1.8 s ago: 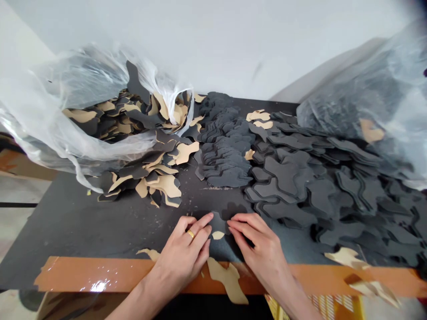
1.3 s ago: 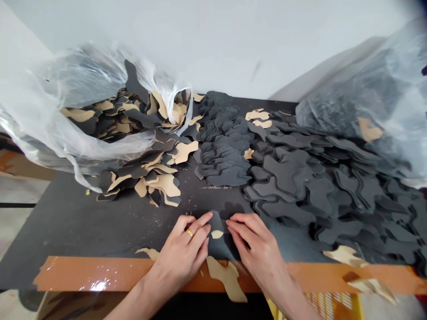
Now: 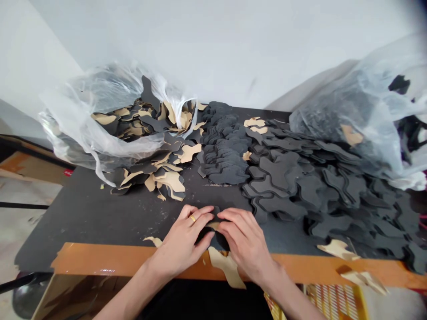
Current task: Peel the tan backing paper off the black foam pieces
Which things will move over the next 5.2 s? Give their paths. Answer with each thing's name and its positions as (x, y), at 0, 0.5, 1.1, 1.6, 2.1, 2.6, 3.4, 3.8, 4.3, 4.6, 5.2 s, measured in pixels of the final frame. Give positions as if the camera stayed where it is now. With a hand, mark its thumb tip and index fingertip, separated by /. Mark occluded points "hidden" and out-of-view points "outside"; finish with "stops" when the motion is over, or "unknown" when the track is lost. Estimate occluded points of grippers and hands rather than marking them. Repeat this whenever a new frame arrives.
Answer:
black foam piece: (215, 216) (223, 219) (215, 218) (265, 195) hidden hidden hidden hidden hidden hidden hidden
tan backing paper: (214, 226) (206, 284) stops
black foam piece: hidden hidden hidden hidden hidden (166, 143) (202, 219) (210, 245) (209, 245) (212, 245) (214, 256)
dark blue-black fabric piece: hidden hidden hidden hidden (223, 174) (224, 173) (218, 212) (214, 237) stops
left hand: (210, 230)/(216, 219) (209, 230)/(218, 220) (203, 225)/(208, 216) (201, 221)/(212, 213) (189, 157)/(191, 157) (176, 142)/(179, 142) (213, 234)/(206, 234) (209, 235)/(210, 237) (208, 240)/(208, 247) stops
right hand: (227, 228)/(218, 231) (238, 247)/(235, 237) (227, 227)/(224, 223) (275, 202)/(274, 197) (229, 181)/(223, 175) (234, 179)/(228, 164) (215, 219)/(213, 224) (216, 234)/(217, 239) (215, 234)/(216, 240) (219, 242)/(218, 248) (231, 257)/(222, 263)

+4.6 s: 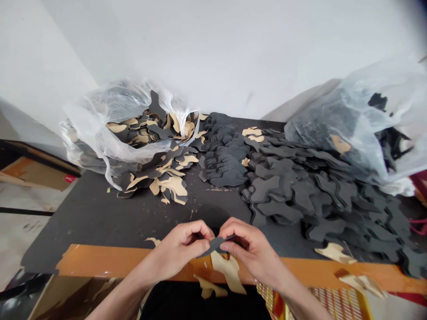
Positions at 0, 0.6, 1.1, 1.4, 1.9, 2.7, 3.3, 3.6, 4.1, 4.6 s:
black foam piece: (213, 245) (215, 255) (213, 223) (212, 217) (212, 217) (212, 216) (212, 216) (211, 216) (210, 217) (207, 218)
tan backing paper: hidden (217, 248) (215, 233) (216, 228) stops
left hand: (211, 243)/(211, 249) (212, 243)/(208, 250) (204, 232)/(205, 218) (204, 228)/(209, 220) (203, 226)/(210, 219) (202, 225)/(210, 218) (202, 226)/(210, 218) (200, 227)/(206, 223) (198, 227)/(205, 223) (188, 226)/(197, 224)
right hand: (221, 242)/(220, 248) (232, 256)/(223, 262) (222, 226)/(224, 219) (220, 220)/(220, 220) (224, 225)/(217, 219) stops

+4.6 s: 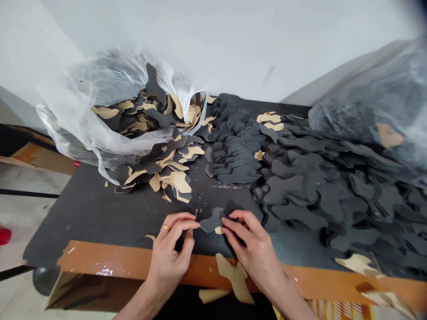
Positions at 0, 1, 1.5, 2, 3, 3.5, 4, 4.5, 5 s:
black foam piece: (213, 220) (224, 214) (219, 216) (223, 220) (258, 213) hidden hidden hidden hidden
tan backing paper: (219, 230) (224, 218) (218, 225) (220, 299) (220, 299) hidden hidden hidden hidden
dark blue-black fabric piece: (213, 243) (213, 243) (213, 243) (222, 241) (260, 218) hidden hidden hidden hidden
dark blue-black fabric piece: hidden hidden hidden hidden hidden (235, 176) (236, 174) (225, 194) (222, 245)
black foam piece: hidden hidden hidden hidden hidden hidden hidden (170, 143) (186, 150)
left hand: (191, 229)/(201, 228) (213, 214)/(222, 211) (213, 229)/(223, 213) (211, 233)/(222, 226) (208, 228)/(222, 222) (182, 148)/(183, 136) (181, 147)/(181, 136) (179, 146)/(182, 140) (193, 159)/(199, 152)
right hand: (230, 229)/(222, 221) (242, 229)/(232, 221) (234, 228)/(227, 232) (242, 232)/(231, 225) (270, 218)/(272, 203) (238, 187)/(237, 176) (243, 181)/(242, 171) (245, 195)/(244, 188) (234, 219)/(228, 211)

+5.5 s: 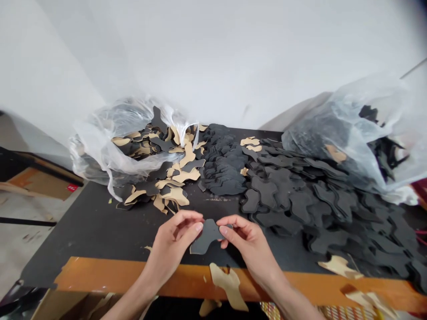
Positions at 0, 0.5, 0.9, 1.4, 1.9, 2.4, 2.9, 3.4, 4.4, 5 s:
black foam piece: (207, 236) (212, 248) (218, 256) (218, 277) (213, 233) (212, 230) stops
tan backing paper: hidden hidden (218, 248) (217, 266) (214, 244) (211, 241) (212, 237) stops
left hand: (201, 225)/(203, 220) (209, 242)/(208, 249) (214, 247)/(209, 252) (214, 261)/(209, 270) (204, 253)/(208, 247) (202, 243)/(210, 236) (202, 242)/(209, 232) (203, 242)/(210, 232) (203, 241)/(211, 232) (196, 244)/(204, 238)
right hand: (220, 226)/(217, 226) (221, 238)/(222, 235) (226, 247)/(228, 256) (233, 274)/(220, 274) (221, 238)/(221, 217) (221, 237)/(217, 222) (224, 240)/(218, 233) stops

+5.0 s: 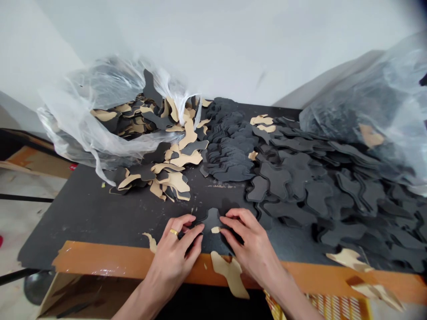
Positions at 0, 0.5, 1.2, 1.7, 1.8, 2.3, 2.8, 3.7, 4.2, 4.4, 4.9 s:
dark blue-black fabric piece: (215, 243) (215, 243) (215, 243) (215, 243) (215, 243) (215, 243) (218, 239) (213, 240) (214, 234) (223, 235) hidden
black foam piece: (213, 220) (216, 218) (221, 219) (216, 216) (215, 216) (222, 220) (217, 219) (214, 220) (213, 226) (222, 229) (288, 175)
tan backing paper: (216, 230) (216, 231) (216, 231) (210, 226) (209, 226) (246, 310) (246, 310) (246, 310) (246, 310) hidden hidden
left hand: (196, 233)/(205, 227) (211, 230)/(218, 221) (211, 230)/(219, 223) (209, 225)/(214, 224) (210, 230)/(214, 222) (205, 230)/(214, 223) (207, 229)/(213, 228) (197, 238)/(206, 231) (204, 234)/(209, 233) (205, 228)/(215, 226) (229, 178)/(229, 170)
right hand: (227, 227)/(218, 220) (230, 229)/(221, 220) (241, 227)/(227, 220) (222, 224)/(212, 223) (221, 224)/(212, 225) (240, 243)/(235, 239) (235, 230)/(226, 228) (240, 240)/(225, 229) (225, 229)/(223, 235) (246, 224)/(240, 226) (278, 207)/(277, 195)

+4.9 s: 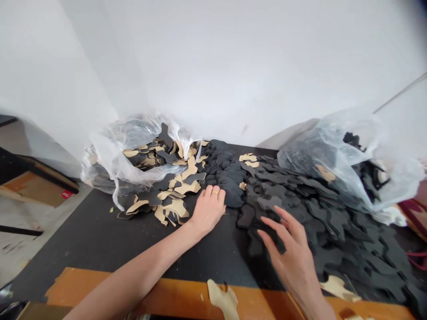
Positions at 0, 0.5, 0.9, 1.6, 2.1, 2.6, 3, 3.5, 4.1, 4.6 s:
dark blue-black fabric piece: (220, 196) (215, 237) (208, 244) hidden hidden hidden hidden hidden hidden hidden
black foam piece with tan backing: hidden hidden (186, 162) (219, 245) (217, 255) (221, 274) (223, 277) (222, 281) (223, 278) (220, 284)
left hand: (224, 205)/(224, 198) (219, 236)/(214, 222) (192, 166)/(191, 165) (212, 242)/(212, 247) (213, 253)/(211, 258) (214, 279)/(214, 279) (218, 281)/(216, 281) (209, 277)/(214, 284) (213, 278)/(215, 279) (219, 280)/(219, 282)
right hand: (263, 230)/(262, 219) (248, 240)/(241, 231) (229, 256)/(219, 251) (223, 245)/(221, 239) (223, 253)/(219, 247) (226, 267)/(222, 264) (228, 271)/(223, 268) (228, 275)/(221, 275) (235, 271)/(220, 268) (237, 277)/(222, 279)

